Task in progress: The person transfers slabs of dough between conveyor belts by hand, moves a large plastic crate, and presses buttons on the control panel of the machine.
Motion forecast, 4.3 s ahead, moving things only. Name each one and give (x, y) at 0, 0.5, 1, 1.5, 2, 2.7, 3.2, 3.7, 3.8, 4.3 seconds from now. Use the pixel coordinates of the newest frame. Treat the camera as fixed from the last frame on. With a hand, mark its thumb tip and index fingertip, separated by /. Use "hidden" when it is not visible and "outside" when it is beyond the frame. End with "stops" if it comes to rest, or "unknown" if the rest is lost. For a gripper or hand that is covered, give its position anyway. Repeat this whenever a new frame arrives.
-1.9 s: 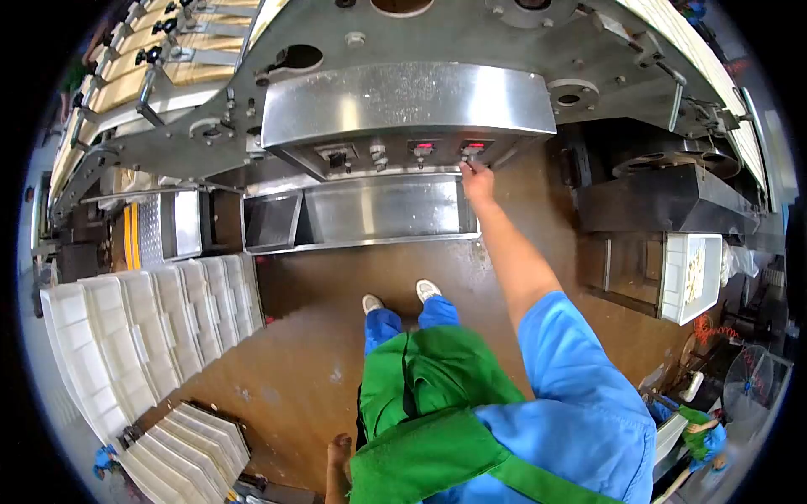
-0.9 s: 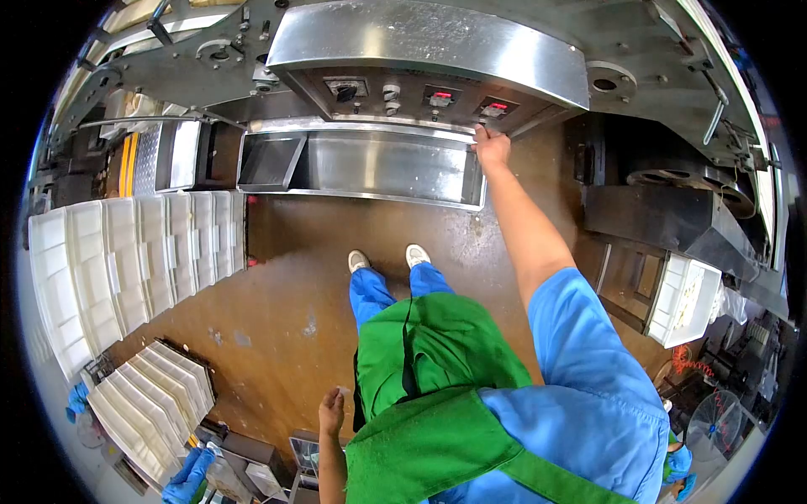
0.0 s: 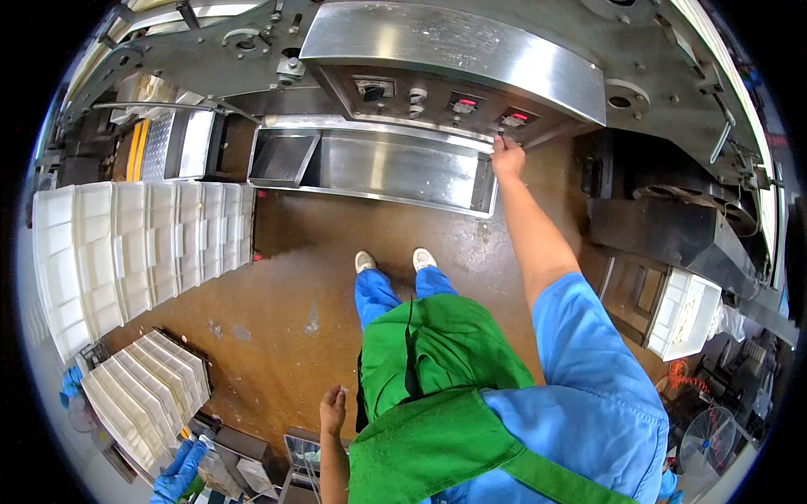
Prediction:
left hand: (341, 392)/(339, 387) (342, 395)/(339, 390) (325, 400)/(326, 395) (274, 417)/(276, 412) (194, 400)/(198, 397) (146, 373)/(148, 373) (107, 317)/(111, 318) (81, 235)/(84, 234) (76, 212)/(79, 211) (63, 128)/(65, 125)
right hand: (495, 136)/(497, 140) (494, 138)/(495, 144) (427, 232)/(437, 234) (277, 324)/(290, 316) (175, 349)/(180, 341) (105, 309)/(109, 304) (81, 249)/(85, 246) (76, 190)/(81, 187) (74, 181)/(79, 178) unknown

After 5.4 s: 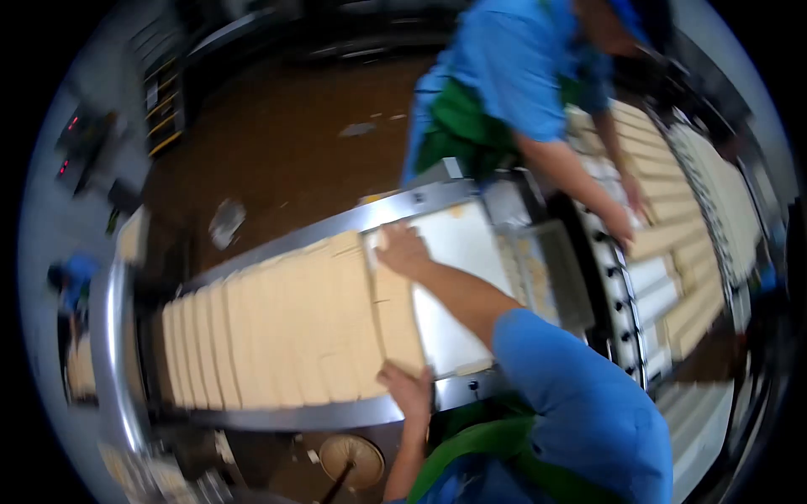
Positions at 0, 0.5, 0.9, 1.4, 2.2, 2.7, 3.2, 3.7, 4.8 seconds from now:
long pale dough slab: (396, 315) (432, 290) (423, 304) (565, 277) (650, 301) (650, 298) (663, 297) (677, 287) (677, 287)
long pale dough slab: hidden hidden hidden hidden hidden (405, 299) (405, 299) (405, 299) (453, 298)
left hand: (428, 369)/(386, 362) (438, 359)/(399, 344) (442, 341)/(398, 337) (534, 329)/(523, 297) (650, 328)/(660, 302) (649, 323)/(658, 300) (644, 313)/(660, 296) (542, 319)/(524, 302) (448, 361)/(414, 338)
right hand: (380, 251)/(391, 225) (421, 229)/(441, 208) (404, 237)/(421, 225) (596, 243)/(615, 240) (683, 276)/(682, 280) (686, 273)/(694, 277) (690, 264)/(700, 267) (575, 268)/(578, 245) (436, 242)/(459, 213)

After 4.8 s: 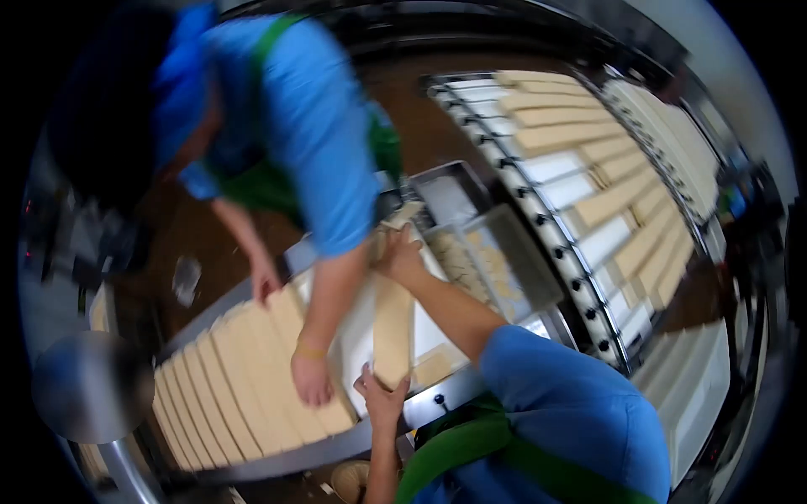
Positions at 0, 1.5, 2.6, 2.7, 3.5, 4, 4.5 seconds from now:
long pale dough slab: (393, 321) (581, 184) hidden hidden hidden (583, 186) (583, 186)
long pale dough slab: hidden (473, 282) (314, 362) (305, 366) (387, 333) (645, 245) (661, 221)
left hand: (406, 381)/(368, 366) (554, 204)/(548, 174) (362, 406)/(324, 417) (360, 402)/(322, 412) (406, 386)/(371, 376) (535, 309)/(522, 274) (597, 266)/(598, 238)
right hand: (370, 267)/(387, 232) (581, 174)/(587, 164) (417, 275)/(409, 256) (372, 293)/(367, 269) (378, 270)/(401, 241) (595, 227)/(611, 228) (629, 208)/(630, 217)

